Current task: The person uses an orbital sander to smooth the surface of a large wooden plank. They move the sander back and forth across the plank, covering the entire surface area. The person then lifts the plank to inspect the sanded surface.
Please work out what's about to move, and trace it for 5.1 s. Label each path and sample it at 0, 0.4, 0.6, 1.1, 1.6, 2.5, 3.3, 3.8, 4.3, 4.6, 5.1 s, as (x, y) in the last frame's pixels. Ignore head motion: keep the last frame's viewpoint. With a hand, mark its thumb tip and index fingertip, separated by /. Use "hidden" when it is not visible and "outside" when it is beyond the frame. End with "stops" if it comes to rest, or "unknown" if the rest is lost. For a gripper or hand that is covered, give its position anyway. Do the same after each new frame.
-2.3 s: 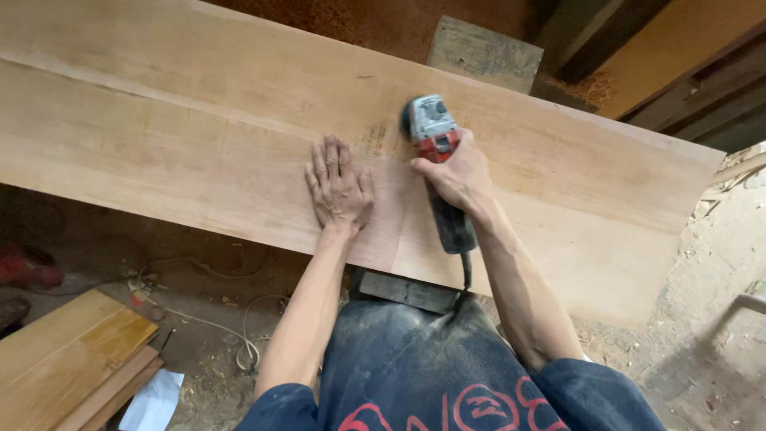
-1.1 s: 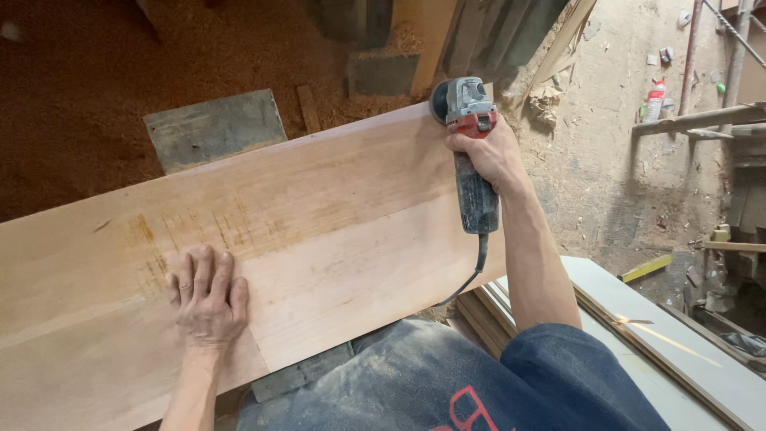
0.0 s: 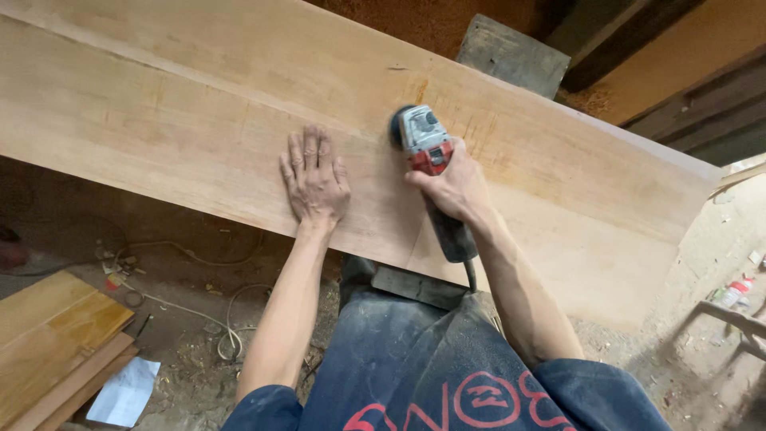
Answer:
red and grey electric sander: (436, 177) (503, 227) (478, 225) (366, 193) (503, 284) (327, 310) (121, 283) (183, 253) (206, 238) (211, 243) (211, 243)
left hand: (338, 160)/(322, 127) (341, 160)/(320, 124) (339, 160)/(320, 124) (310, 187)/(288, 161) (342, 210)/(316, 172) (315, 339)/(301, 305) (121, 340)/(136, 328) (190, 303)/(207, 287) (211, 294)/(225, 282) (191, 285)/(203, 275) (70, 241)/(100, 229)
right hand: (411, 176)/(444, 146) (482, 220)/(496, 207) (457, 212)/(468, 197) (346, 198)/(381, 170) (539, 253)/(509, 240) (342, 295)/(325, 269) (148, 297)/(144, 259) (205, 262)/(193, 239) (224, 246)/(208, 228) (234, 255)/(230, 247) (224, 251)/(241, 239)

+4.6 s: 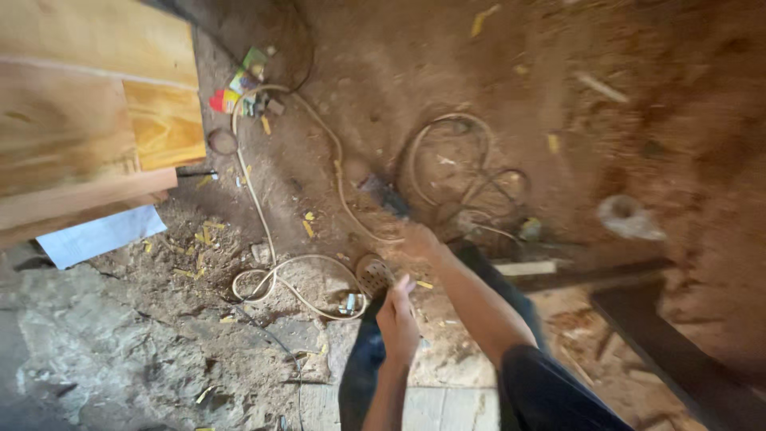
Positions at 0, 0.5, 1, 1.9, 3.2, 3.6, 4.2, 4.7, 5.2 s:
left hand: (400, 290)/(406, 278) outside/(718, 343) outside outside outside outside outside outside outside
right hand: (402, 248)/(403, 231) (633, 425)/(633, 407) outside outside outside outside outside outside outside

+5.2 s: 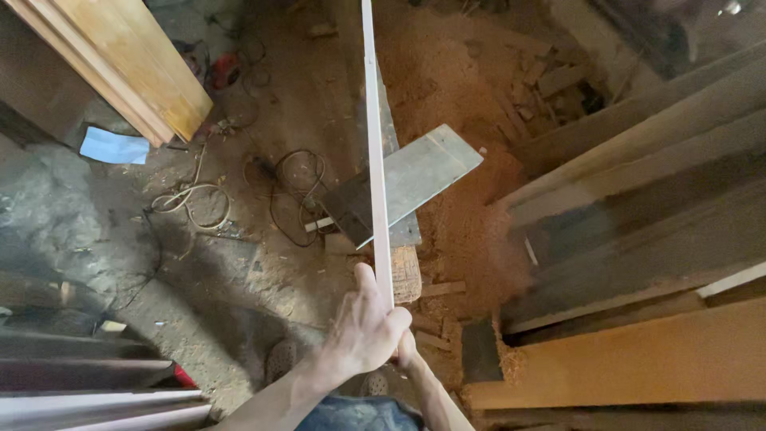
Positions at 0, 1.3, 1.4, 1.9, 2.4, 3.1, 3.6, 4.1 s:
large light wooden plank: (373, 114) (390, 182) (391, 178) (386, 154) (391, 154) (384, 142) (391, 155) (394, 155)
left hand: (396, 309)/(378, 286) (392, 301)/(414, 299) (395, 304)/(417, 300) (390, 302)/(418, 298) (397, 304)/(426, 299) (406, 301)/(433, 298) (410, 304)/(438, 304) (348, 321)/(350, 340)
right hand: (393, 311)/(371, 324) (409, 280)/(412, 255) (412, 273)/(421, 255) (409, 292)/(414, 249) (428, 304)/(424, 260) (436, 304)/(432, 256) (443, 298)/(440, 254) (480, 301)/(479, 283)

